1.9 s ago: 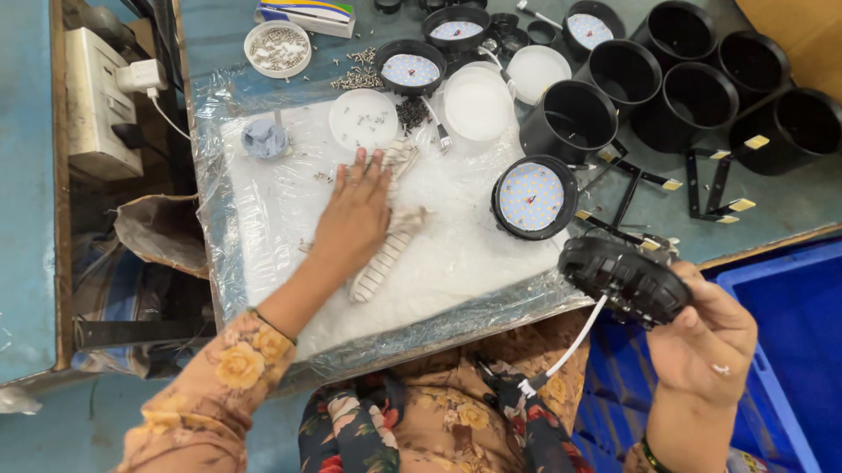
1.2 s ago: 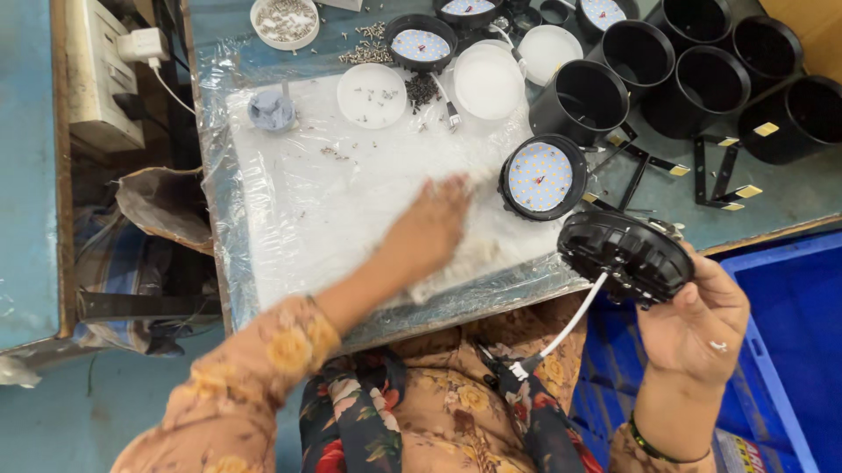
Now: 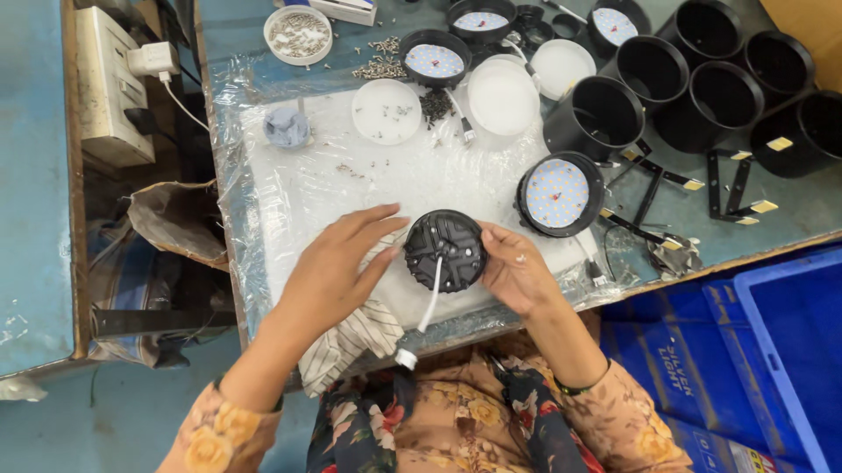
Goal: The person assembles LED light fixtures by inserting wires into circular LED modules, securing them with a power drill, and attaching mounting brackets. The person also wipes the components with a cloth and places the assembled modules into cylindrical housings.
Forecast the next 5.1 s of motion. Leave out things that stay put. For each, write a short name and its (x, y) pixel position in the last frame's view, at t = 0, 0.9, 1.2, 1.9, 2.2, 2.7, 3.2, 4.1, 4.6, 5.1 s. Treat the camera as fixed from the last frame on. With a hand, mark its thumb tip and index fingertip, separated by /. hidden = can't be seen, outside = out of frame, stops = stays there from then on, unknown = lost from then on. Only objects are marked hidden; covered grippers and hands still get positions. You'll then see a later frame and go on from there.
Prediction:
round black LED module with white wire: (445, 250) (422, 247) (422, 247) (422, 247) (422, 247) (422, 247) (422, 247) (431, 252) stops
white striped cloth: (353, 335) (353, 335) (344, 327) (421, 355) (379, 356) (399, 354) (369, 351) stops
green electric screwdriver: hidden hidden hidden outside outside outside (631, 45) (583, 158) stops
left hand: (389, 256)/(399, 222) (423, 273)/(424, 204) (364, 280)/(361, 243) (421, 290)/(418, 298) (375, 281)/(365, 258) (393, 295)/(396, 285) (418, 298)/(434, 229) (441, 305)/(451, 234) (442, 306)/(449, 234) (439, 306)/(448, 226)
right hand: (486, 231)/(466, 223) (513, 196)/(495, 184) (496, 191)/(482, 178) (399, 193)/(394, 172) (504, 21)/outside outside outside (669, 180)/(547, 132) (651, 195)/(543, 131) (666, 187)/(536, 142)

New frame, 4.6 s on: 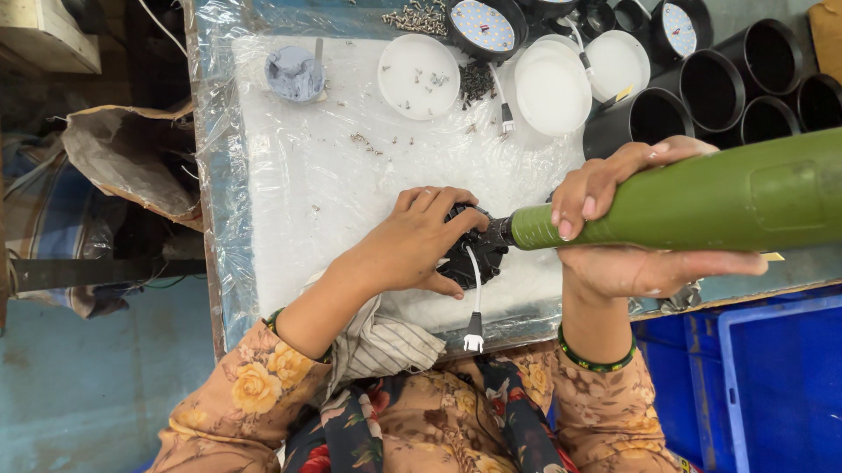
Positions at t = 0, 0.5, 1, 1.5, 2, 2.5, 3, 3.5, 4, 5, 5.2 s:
green electric screwdriver: (684, 200) (678, 201) (677, 191) (675, 189) (675, 188) (690, 189) (683, 195) (670, 192) (734, 161) (665, 45) hidden
left hand: (455, 299)/(481, 225) (453, 299)/(483, 218) (454, 301)/(484, 222) (455, 300)/(478, 215) (456, 300)/(478, 216) (455, 293)/(479, 224) (454, 296)/(476, 220) (454, 294)/(476, 214) (463, 260)/(472, 217) (456, 254)/(471, 224) (474, 271)/(475, 250)
right hand: (781, 280)/(658, 158) (792, 269)/(644, 168) (795, 263)/(642, 159) (781, 260)/(637, 161) (774, 264)/(637, 161) (790, 265)/(646, 159) (752, 278)/(632, 164) (712, 271)/(612, 162) (840, 259)/(690, 120) (632, 176)/(644, 122) (538, 232)/(538, 219)

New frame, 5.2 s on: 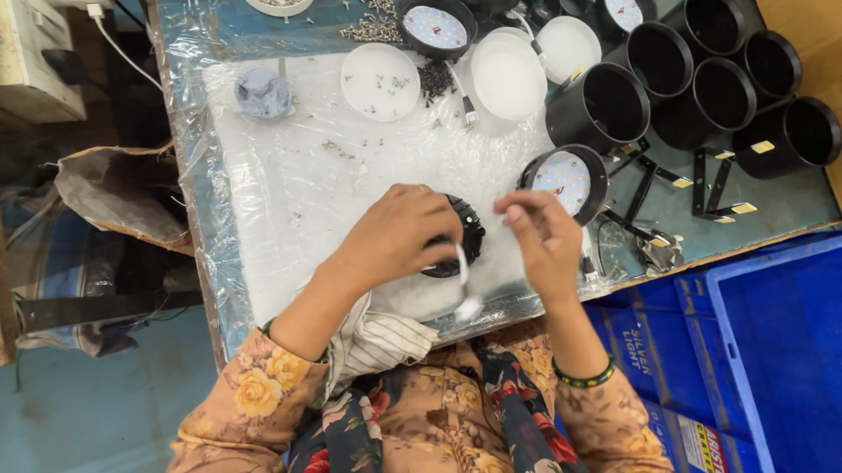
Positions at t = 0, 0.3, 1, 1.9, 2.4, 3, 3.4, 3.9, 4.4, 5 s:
round black LED module with white wire: (447, 236) (449, 236) (459, 237) (451, 246) (455, 249) stops
left hand: (454, 253)/(451, 233) (453, 210)/(446, 202) (458, 234)/(461, 222) (444, 302)/(456, 201) (446, 306)/(459, 205) stops
right hand: (511, 209)/(510, 197) (488, 229)/(489, 212) (444, 288)/(479, 208) (468, 245)/(476, 243) (453, 249)/(463, 252) (465, 251)/(478, 243) (459, 250)/(470, 252) (456, 252)/(464, 254) (465, 256)/(473, 247) (465, 249)/(469, 248)

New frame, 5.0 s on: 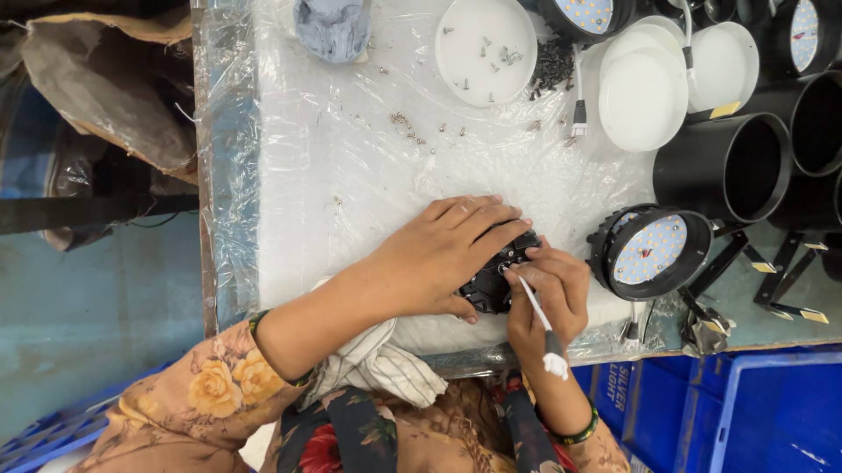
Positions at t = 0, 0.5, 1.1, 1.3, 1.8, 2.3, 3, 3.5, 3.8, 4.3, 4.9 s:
round black LED module with white wire: (497, 269) (498, 267) (497, 265) (499, 268) (503, 272) (500, 265) (500, 260) (506, 262) (505, 265) (511, 267) (525, 255)
left hand: (469, 326)/(523, 222) (468, 324)/(525, 221) (468, 316)/(525, 221) (474, 321)/(529, 223) (472, 323)/(531, 226) (472, 321)/(526, 220) (471, 313)/(528, 214) (471, 315)/(533, 215) (470, 319)/(527, 214) (499, 310)/(540, 221) (525, 251)/(525, 244)
right hand: (510, 265)/(518, 271) (503, 264)/(511, 267) (507, 264)/(510, 265) (509, 262)/(514, 264) (516, 268)/(531, 269) (506, 258)/(520, 272) (497, 254)/(511, 274) (548, 236)/(553, 238) (535, 214)/(542, 212) (556, 235)/(556, 232) (482, 300)/(573, 231)

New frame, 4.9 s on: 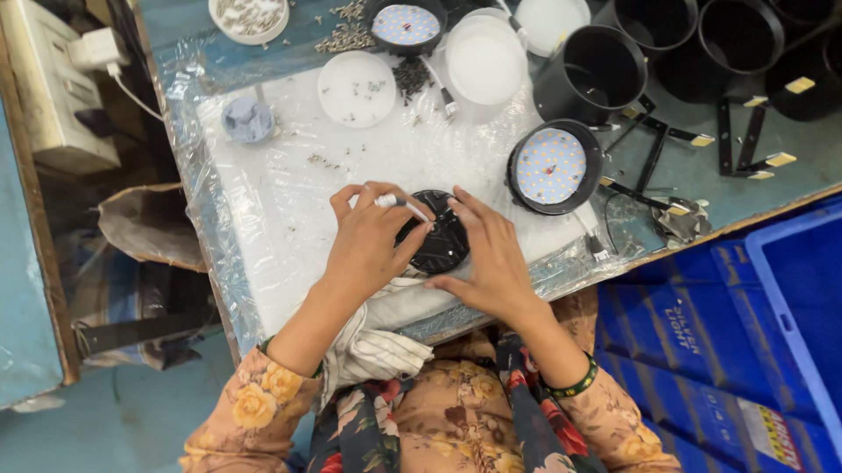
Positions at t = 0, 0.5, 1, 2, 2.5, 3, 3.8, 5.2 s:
left hand: (428, 228)/(425, 224) (426, 230)/(434, 225) (428, 221)/(424, 214) (435, 198)/(436, 178) (437, 213)/(440, 191) (439, 229)/(442, 197) (429, 225)/(432, 203) (432, 225)/(429, 211)
right hand: (428, 285)/(454, 200) (427, 281)/(456, 202) (427, 281)/(455, 203) (427, 282)/(454, 201) (429, 286)/(449, 190) (428, 293)/(448, 184) (444, 234)/(453, 186) (451, 234)/(455, 228)

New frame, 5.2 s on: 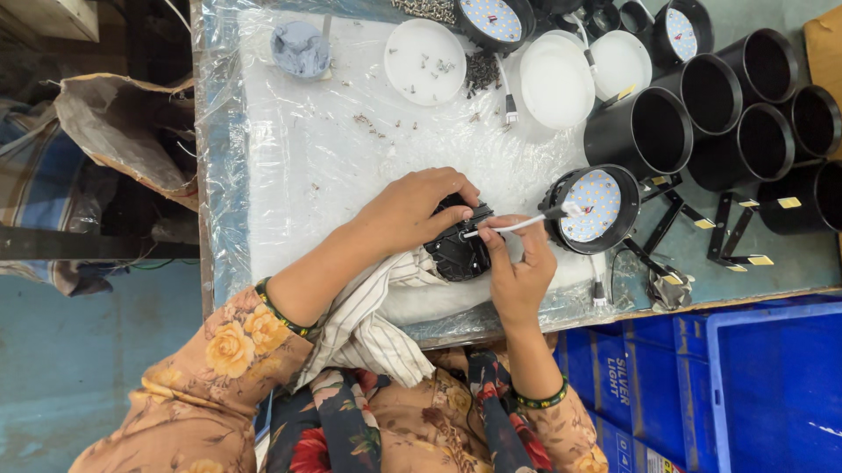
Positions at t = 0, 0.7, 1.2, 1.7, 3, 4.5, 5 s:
round black LED module with white wire: (459, 239) (458, 243) (459, 240) (463, 238) (465, 233) (477, 235) (472, 232)
left hand: (468, 215)/(467, 200) (465, 220)/(467, 204) (462, 218)/(466, 202) (460, 229)/(465, 211) (462, 230)/(461, 225) (469, 236)/(467, 232) (470, 244)/(470, 236)
right hand: (483, 230)/(490, 224) (465, 237)/(466, 241) (468, 233)/(473, 234) (505, 226)/(504, 206) (520, 224)/(519, 199) (489, 242)/(504, 222) (487, 250)/(501, 224)

